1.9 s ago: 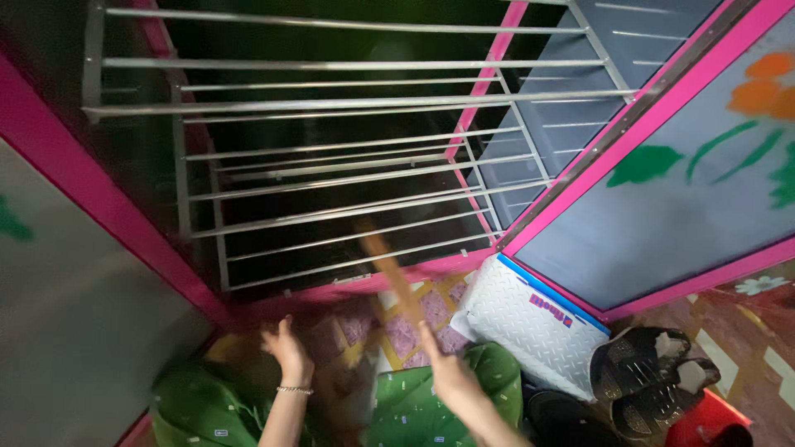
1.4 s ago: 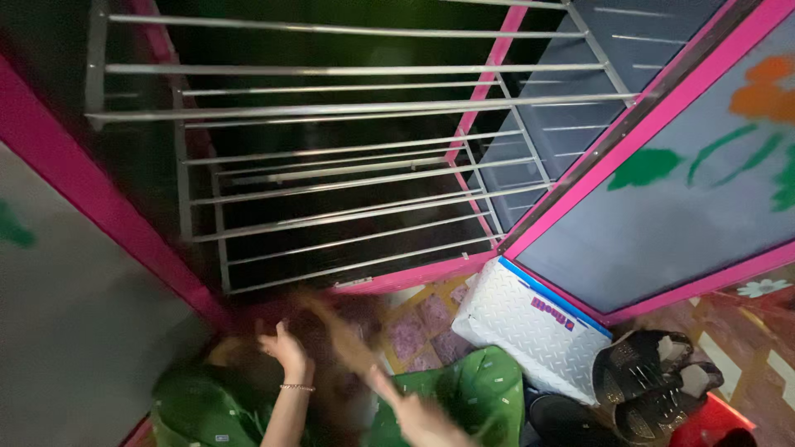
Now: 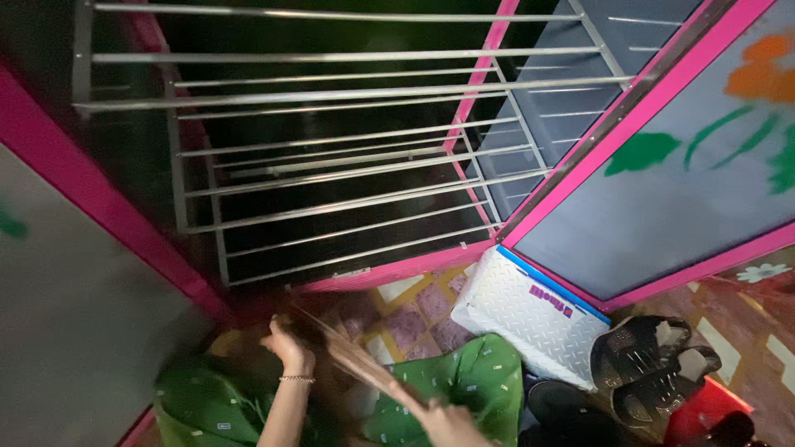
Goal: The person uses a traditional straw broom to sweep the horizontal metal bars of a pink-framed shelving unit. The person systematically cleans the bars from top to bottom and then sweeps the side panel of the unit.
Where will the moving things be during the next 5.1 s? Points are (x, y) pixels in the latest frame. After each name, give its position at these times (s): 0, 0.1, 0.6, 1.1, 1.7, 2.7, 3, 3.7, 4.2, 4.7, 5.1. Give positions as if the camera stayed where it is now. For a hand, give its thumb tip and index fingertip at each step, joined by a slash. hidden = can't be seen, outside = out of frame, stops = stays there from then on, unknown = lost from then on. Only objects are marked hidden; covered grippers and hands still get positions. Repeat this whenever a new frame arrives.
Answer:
straw broom: (400, 392) (414, 361) (419, 355) (464, 317) (468, 295) (462, 403) (502, 411) (311, 257) hidden hidden hidden
pink-framed cabinet door with painted flowers: (75, 298) (75, 298) (75, 298) (75, 298) (75, 298) (75, 298) (75, 298) (75, 298) (75, 298) outside outside
left hand: (277, 315)/(267, 323) (277, 316)/(265, 320) (277, 321)/(260, 319) (300, 310)/(279, 306) (314, 306)/(294, 300) (385, 338)/(414, 332) (425, 338)/(430, 368) (340, 243)/(305, 327) unknown
right hand: (441, 421)/(404, 381) (457, 386)/(421, 352) (473, 378)/(429, 354) (483, 349)/(466, 315) (468, 308)/(471, 305) outside/(480, 408) outside/(532, 415) (421, 367)/(430, 349) (34, 266)/outside unknown

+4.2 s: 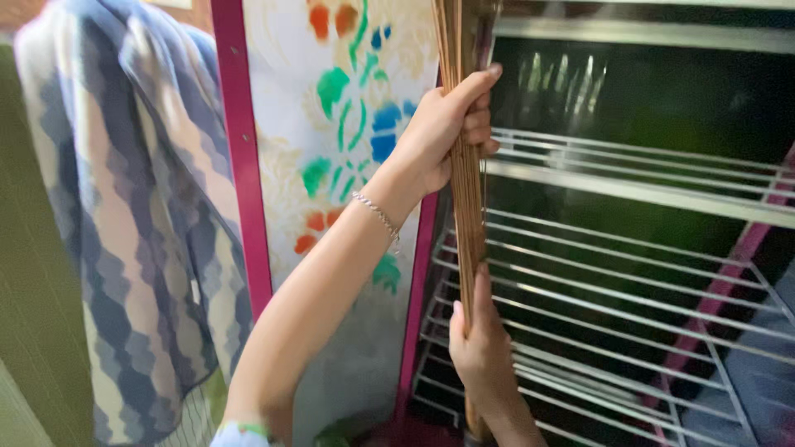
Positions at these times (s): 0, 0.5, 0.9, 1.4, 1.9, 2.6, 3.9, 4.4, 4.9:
straw broom: (470, 211) (391, 156) (428, 131) (374, 123) (346, 137) (333, 145) (339, 211) (414, 157) (466, 120)
pink-framed cabinet door with painted flowers: (342, 149) (356, 160) (358, 165) (355, 165) (359, 170) (358, 168) (358, 172) stops
left hand: (493, 68)/(472, 104) (273, 159)/(224, 124) (273, 169)/(267, 176) (288, 179)/(255, 169) (273, 171)/(267, 170) (264, 173)/(265, 172) stops
right hand: (453, 309)/(485, 267) (384, 203)/(399, 151) (421, 176)/(439, 122) (382, 175)/(381, 116) (358, 182)/(356, 124) (344, 186)/(347, 132) (357, 260)/(355, 212) (404, 203)/(424, 153) (457, 170)/(478, 108)

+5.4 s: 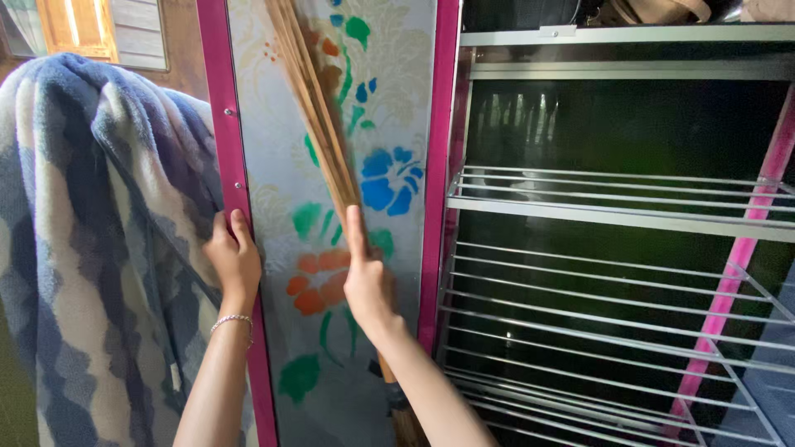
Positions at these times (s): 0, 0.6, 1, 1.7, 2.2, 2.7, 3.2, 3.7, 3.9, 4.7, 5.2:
straw broom: (349, 211) (311, 285) (404, 235) (414, 170) (402, 156) (333, 247) (400, 281) (422, 308) (378, 337) (419, 307) (399, 321)
left hand: (237, 210)/(238, 216) (234, 214)/(233, 217) (230, 215)/(233, 224) (231, 216)/(232, 226) (231, 217)/(229, 223) (235, 216)/(238, 228) (231, 218)/(239, 228) (231, 220)/(238, 226) (231, 221)/(236, 227) (224, 226)/(231, 234) (227, 221)/(234, 234)
right hand: (362, 264)/(359, 209) (331, 336)/(317, 286) (393, 282)/(408, 236) (409, 216)/(426, 162) (403, 199)/(413, 140) (348, 290)/(343, 238) (401, 331)/(412, 283) (420, 370)/(432, 330) (387, 393)/(387, 356) (419, 344)/(443, 323) (415, 373)/(429, 352)

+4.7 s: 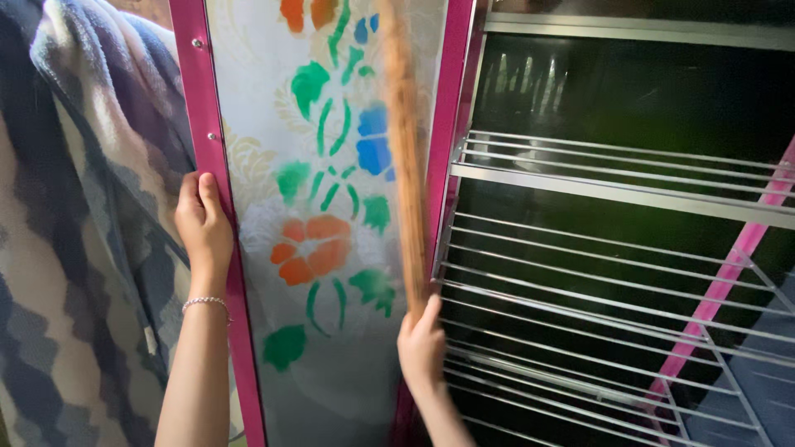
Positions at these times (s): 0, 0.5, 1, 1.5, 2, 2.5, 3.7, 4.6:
straw broom: (415, 273) (393, 286) (441, 256) (426, 301) (438, 314) (545, 293) (402, 313) (448, 386)
left hand: (206, 175)/(215, 184) (210, 169)/(219, 184) (207, 168)/(216, 186) (205, 164)/(207, 184) (210, 163)/(212, 175) (211, 166)/(216, 176) (205, 178)/(211, 186) (202, 203)/(214, 204)
right hand: (412, 310)/(438, 292) (406, 338)/(421, 319) (452, 296)/(462, 283) (454, 336)/(457, 322) (462, 364)/(470, 345) (534, 333)/(555, 324) (438, 352)/(440, 322) (497, 427)/(493, 400)

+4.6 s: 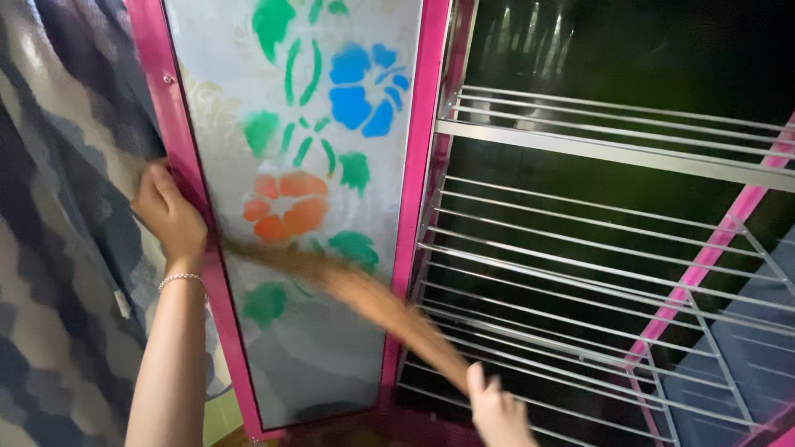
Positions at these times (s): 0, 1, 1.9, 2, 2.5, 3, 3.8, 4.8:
straw broom: (435, 351) (454, 370) (456, 421) (459, 422) (474, 376) (518, 320) (521, 339) (514, 287)
left hand: (156, 166)/(172, 167) (206, 166)/(162, 151) (214, 162)/(185, 149) (213, 163)/(186, 152) (211, 164)/(188, 156) (215, 166)/(185, 150) (210, 168)/(183, 160) (209, 165)/(184, 158)
right hand: (483, 389)/(480, 364) (508, 398)/(497, 376) (501, 423)/(497, 413) (503, 422)/(499, 415) (525, 395)/(510, 373) (555, 354)/(553, 342) (564, 382)/(557, 356) (521, 336)/(543, 301)

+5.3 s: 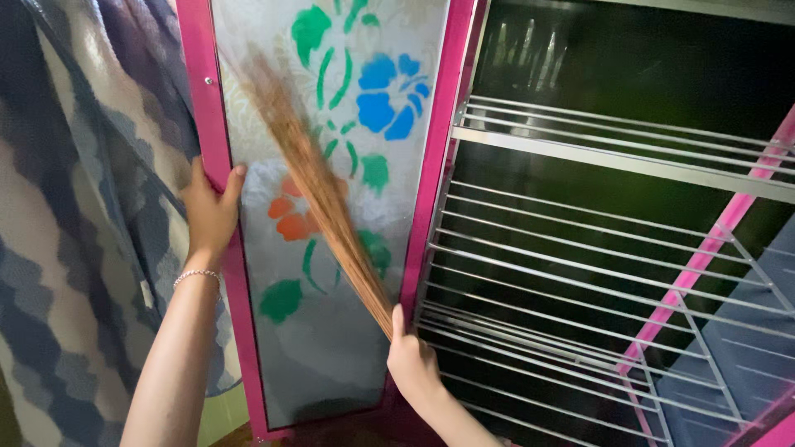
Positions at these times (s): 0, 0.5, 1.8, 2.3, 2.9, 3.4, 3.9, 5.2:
straw broom: (376, 300) (392, 271) (416, 174) (422, 180) (341, 235) (286, 270) (132, 402) hidden
pink-framed cabinet door with painted flowers: (328, 118) (332, 121) (320, 123) (321, 124) (321, 131) (327, 140) stops
left hand: (242, 167)/(220, 159) (214, 165)/(221, 167) (207, 169)/(215, 174) (205, 173)/(216, 184) (203, 180)/(194, 173) (285, 321)/(284, 298) (283, 426)/(266, 414) outside
right hand: (402, 336)/(408, 302) (415, 316)/(424, 290) (415, 192)/(432, 163) (424, 204)/(443, 172) (349, 279)/(355, 252) (308, 346)/(314, 330) outside/(230, 418) (299, 442)/(287, 422)

